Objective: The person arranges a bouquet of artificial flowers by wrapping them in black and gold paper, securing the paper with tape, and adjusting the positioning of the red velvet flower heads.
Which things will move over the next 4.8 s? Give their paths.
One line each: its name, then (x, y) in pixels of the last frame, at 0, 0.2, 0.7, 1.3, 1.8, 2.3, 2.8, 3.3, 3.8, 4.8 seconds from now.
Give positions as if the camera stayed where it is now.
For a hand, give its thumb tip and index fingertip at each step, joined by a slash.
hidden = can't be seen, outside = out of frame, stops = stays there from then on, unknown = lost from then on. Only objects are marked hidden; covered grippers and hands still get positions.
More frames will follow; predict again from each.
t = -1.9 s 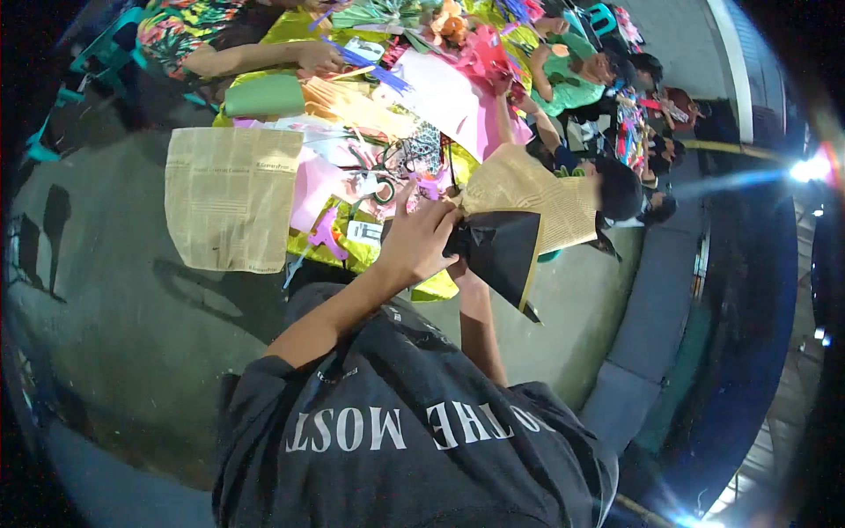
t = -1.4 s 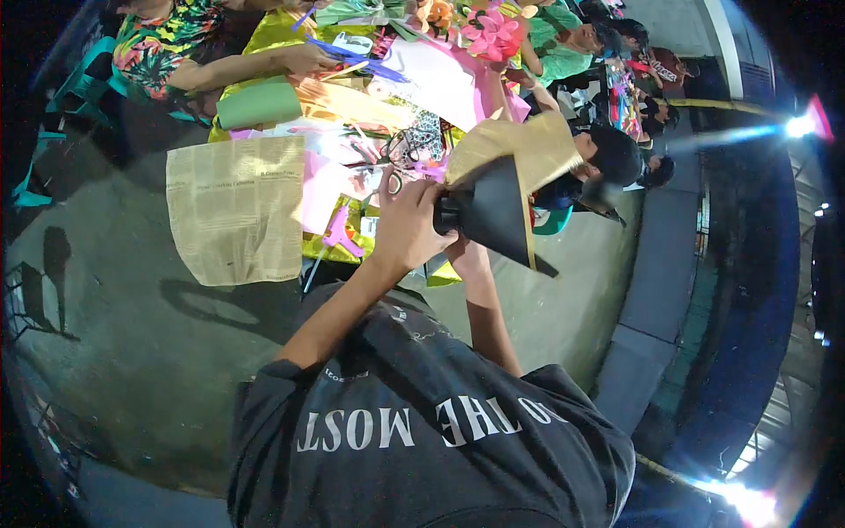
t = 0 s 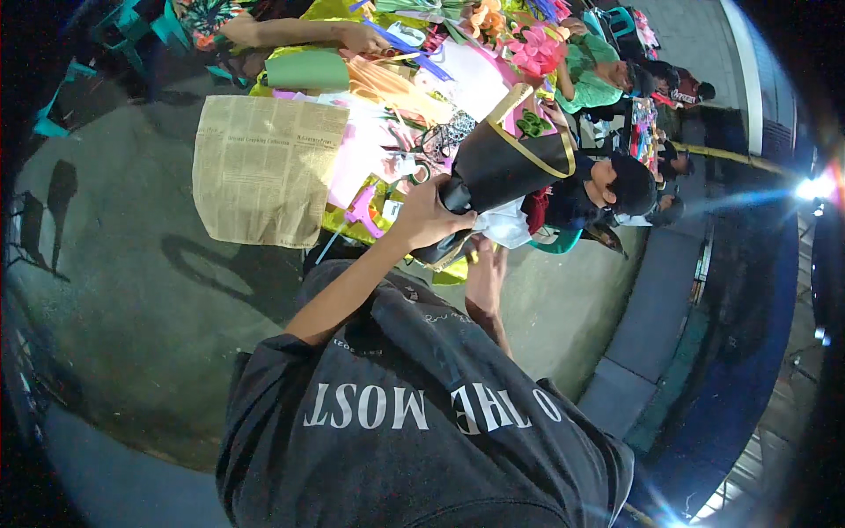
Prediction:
red velvet flower bouquet in newsprint wrap: (518, 198) (533, 214) (552, 216) (538, 198) (520, 200) (513, 211) (515, 204) (521, 200) (517, 202) (503, 273)
black wrapping paper with gold edge: (502, 165) (513, 180) (520, 172) (483, 137) (443, 130) (444, 127) (431, 130) (439, 128) (439, 135) (460, 186)
left hand: (472, 219)/(455, 188) (483, 235)/(470, 201) (498, 232)/(475, 166) (480, 214)/(481, 191) (479, 260)/(480, 232) (479, 262)/(481, 237) (446, 234)/(457, 224) (474, 248)/(480, 227) (481, 241)/(492, 217) (448, 289)/(475, 232)
right hand: (492, 237)/(484, 233) (490, 236)/(477, 226) (498, 234)/(488, 223) (502, 233)/(506, 207) (471, 239)/(493, 211) (476, 238)/(491, 218) (468, 236)/(494, 209) (469, 229)/(495, 205) (465, 229)/(483, 207) (634, 190)/(616, 162)

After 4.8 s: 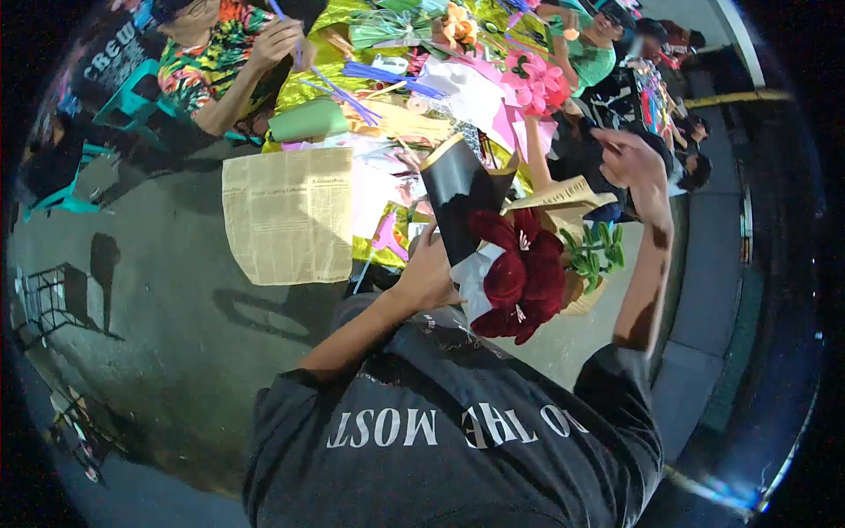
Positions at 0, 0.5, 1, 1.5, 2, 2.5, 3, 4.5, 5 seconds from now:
red velvet flower bouquet in newsprint wrap: (522, 271) (530, 293) (526, 317) (535, 329) (543, 345) (529, 244) (498, 182) (535, 148) (526, 143)
black wrapping paper with gold edge: (462, 195) (500, 214) (519, 231) (527, 224) (543, 241) (457, 105) (417, 66) (601, 197) (605, 200)
left hand: (473, 297)/(486, 236) (472, 310)/(490, 250) (475, 275)/(496, 255) (481, 265)/(504, 241) (483, 278)/(509, 255) (474, 288)/(464, 209) (453, 242)/(440, 184) (550, 220)/(513, 180) (537, 218)/(501, 182)
right hand: (624, 152)/(602, 131) (529, 208)/(489, 170) (591, 281)/(556, 226) (628, 320)/(605, 297) (599, 205)/(565, 169) (581, 192)/(571, 166) (520, 182)/(527, 170) (615, 192)/(597, 182) (626, 179)/(610, 166)

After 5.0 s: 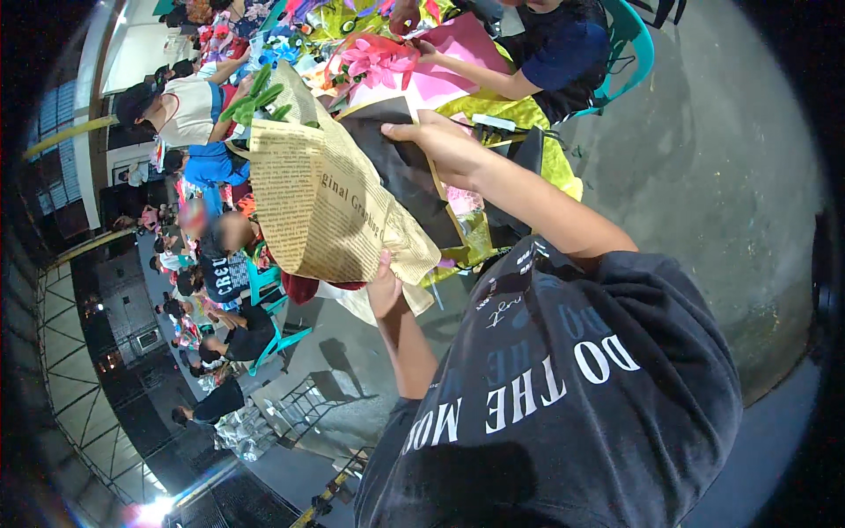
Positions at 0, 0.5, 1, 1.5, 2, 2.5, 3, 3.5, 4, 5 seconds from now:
red velvet flower bouquet in newsprint wrap: (323, 218) (336, 249) (396, 246) (431, 229) (414, 173) (398, 179) (401, 179) (411, 175) (414, 188) (398, 173)
black wrapping paper with gold edge: (403, 165) (401, 187) (303, 144) (341, 152) (310, 166) (293, 201) (297, 217) (330, 207) (296, 224) (315, 217)
left hand: (381, 248)/(372, 223) (376, 270)/(363, 243) (383, 289)/(361, 255) (408, 286)/(365, 230) (413, 249)/(351, 212) (402, 254)/(350, 227) (400, 267)/(364, 242) (419, 249)/(403, 228) (426, 266)/(392, 239) (428, 245)/(373, 221)
right hand: (380, 127)/(378, 124) (343, 139)/(345, 152) (370, 137)/(336, 113) (359, 138)/(347, 126) (463, 182)/(457, 157) (431, 251)/(413, 211) (439, 243)/(424, 209) (430, 250)/(415, 227) (440, 250)/(425, 218) (428, 239)/(418, 198)

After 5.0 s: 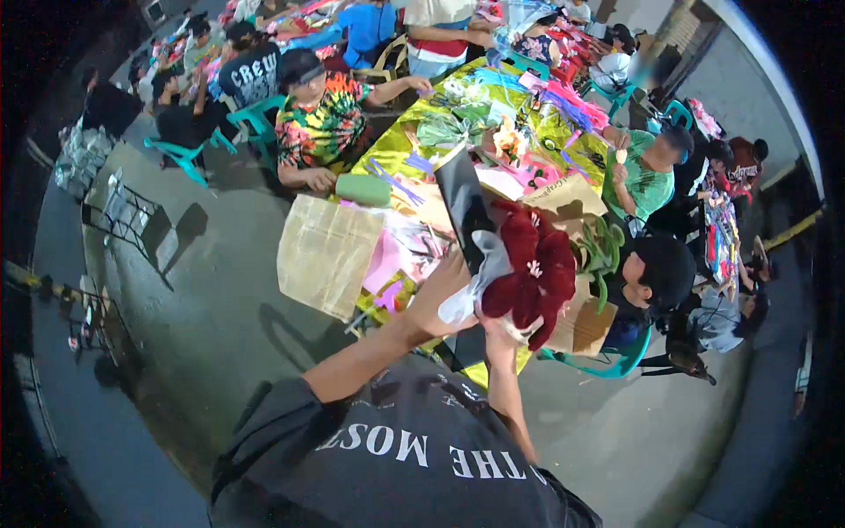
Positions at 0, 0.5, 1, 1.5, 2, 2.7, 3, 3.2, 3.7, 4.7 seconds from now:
red velvet flower bouquet in newsprint wrap: (531, 271) (516, 271) (495, 275) (484, 267) (471, 323) (469, 303) (464, 315) (480, 272) (510, 273) (521, 257)
black wrapping paper with gold edge: (465, 205) (465, 221) (457, 228) (451, 233) (465, 252) (475, 256) (463, 274) (475, 244) (491, 226) (486, 210)
left hand: (483, 318)/(488, 265) (469, 292)/(457, 253) (453, 289)/(452, 263) (445, 292)/(448, 261) (419, 317)/(445, 282) (424, 302)/(451, 267) (437, 294)/(457, 270) (442, 290)/(452, 253) (468, 287)/(468, 244) (475, 283)/(474, 243)
right hand: (476, 311)/(501, 287) (477, 301)/(473, 299) (473, 309)/(466, 307) (481, 347)/(484, 344) (489, 227)/(474, 197) (526, 242)/(519, 231) (457, 227)/(449, 213) (442, 270)/(445, 268) (469, 294)/(464, 282) (466, 286)/(480, 273)

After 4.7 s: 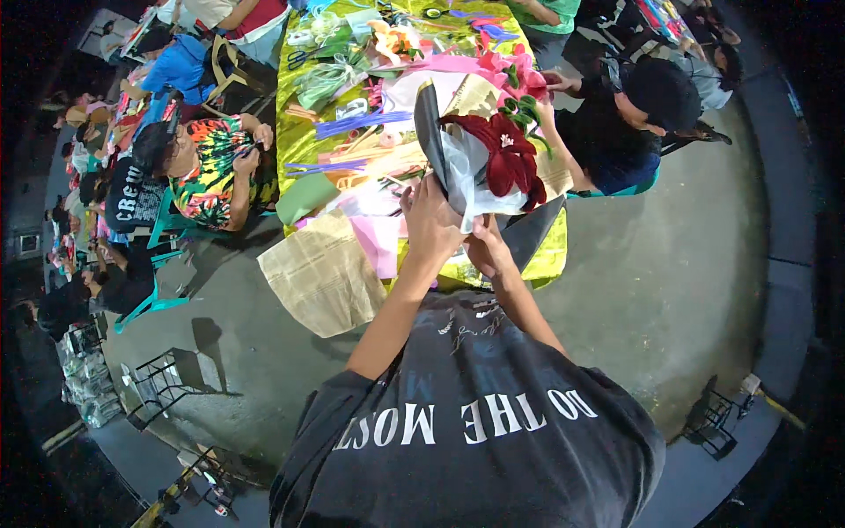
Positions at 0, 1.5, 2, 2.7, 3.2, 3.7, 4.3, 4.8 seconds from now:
red velvet flower bouquet in newsprint wrap: (499, 158) (501, 167) (509, 168) (501, 169) (502, 174) (501, 177) (505, 177) (513, 186)
black wrapping paper with gold edge: (430, 139) (441, 142) (432, 137) (428, 132) (424, 133) (433, 119) (432, 117) (421, 147)
left hand: (476, 216)/(445, 179) (474, 224)/(456, 181) (461, 206)/(450, 200) (454, 195)/(445, 190) (453, 193)/(444, 185) (452, 185)/(446, 169) (453, 176)/(449, 171) (456, 202)/(453, 191)
right hand: (470, 227)/(471, 197) (467, 210)/(454, 201) (474, 206)/(464, 193) (468, 213)/(469, 203) (474, 209)/(471, 195) (477, 211)/(472, 186) (474, 211)/(477, 176) (479, 221)/(474, 191)

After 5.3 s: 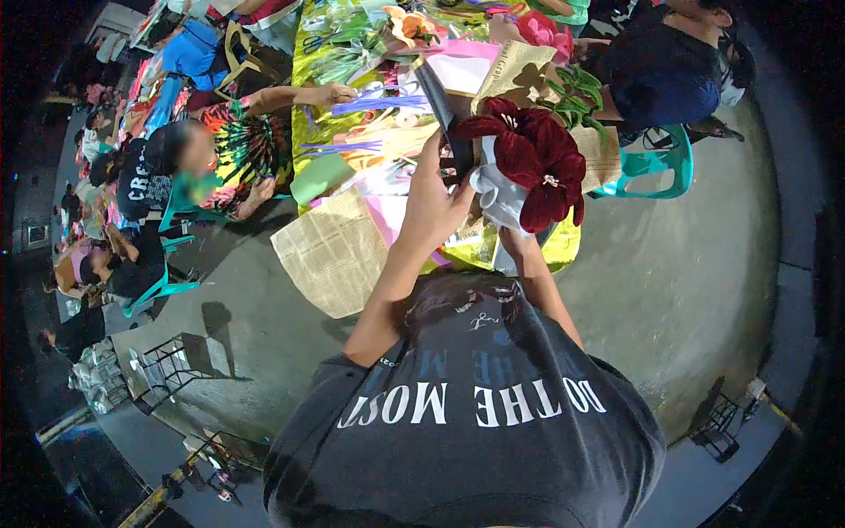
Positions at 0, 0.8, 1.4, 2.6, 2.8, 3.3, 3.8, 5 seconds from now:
red velvet flower bouquet in newsprint wrap: (528, 165) (533, 161) (512, 167) (504, 239) (498, 234) (502, 235) (497, 233) (493, 216)
black wrapping paper with gold edge: (444, 116) (438, 132) (428, 148) (474, 189) (476, 184) (482, 191) (468, 191) (460, 162)
left hand: (474, 174)/(454, 132) (498, 222)/(476, 169) (485, 203)/(471, 179) (466, 237)/(472, 210) (464, 230)/(467, 202) (465, 231)/(474, 208) (458, 230)/(464, 209) (448, 212)/(454, 189)
right hand: (489, 198)/(492, 164) (495, 202)/(494, 185) (486, 204)/(487, 186) (518, 165)/(507, 152) (529, 170)/(518, 159) (501, 161)/(460, 163) (523, 177)/(506, 164) (505, 134)/(488, 133)

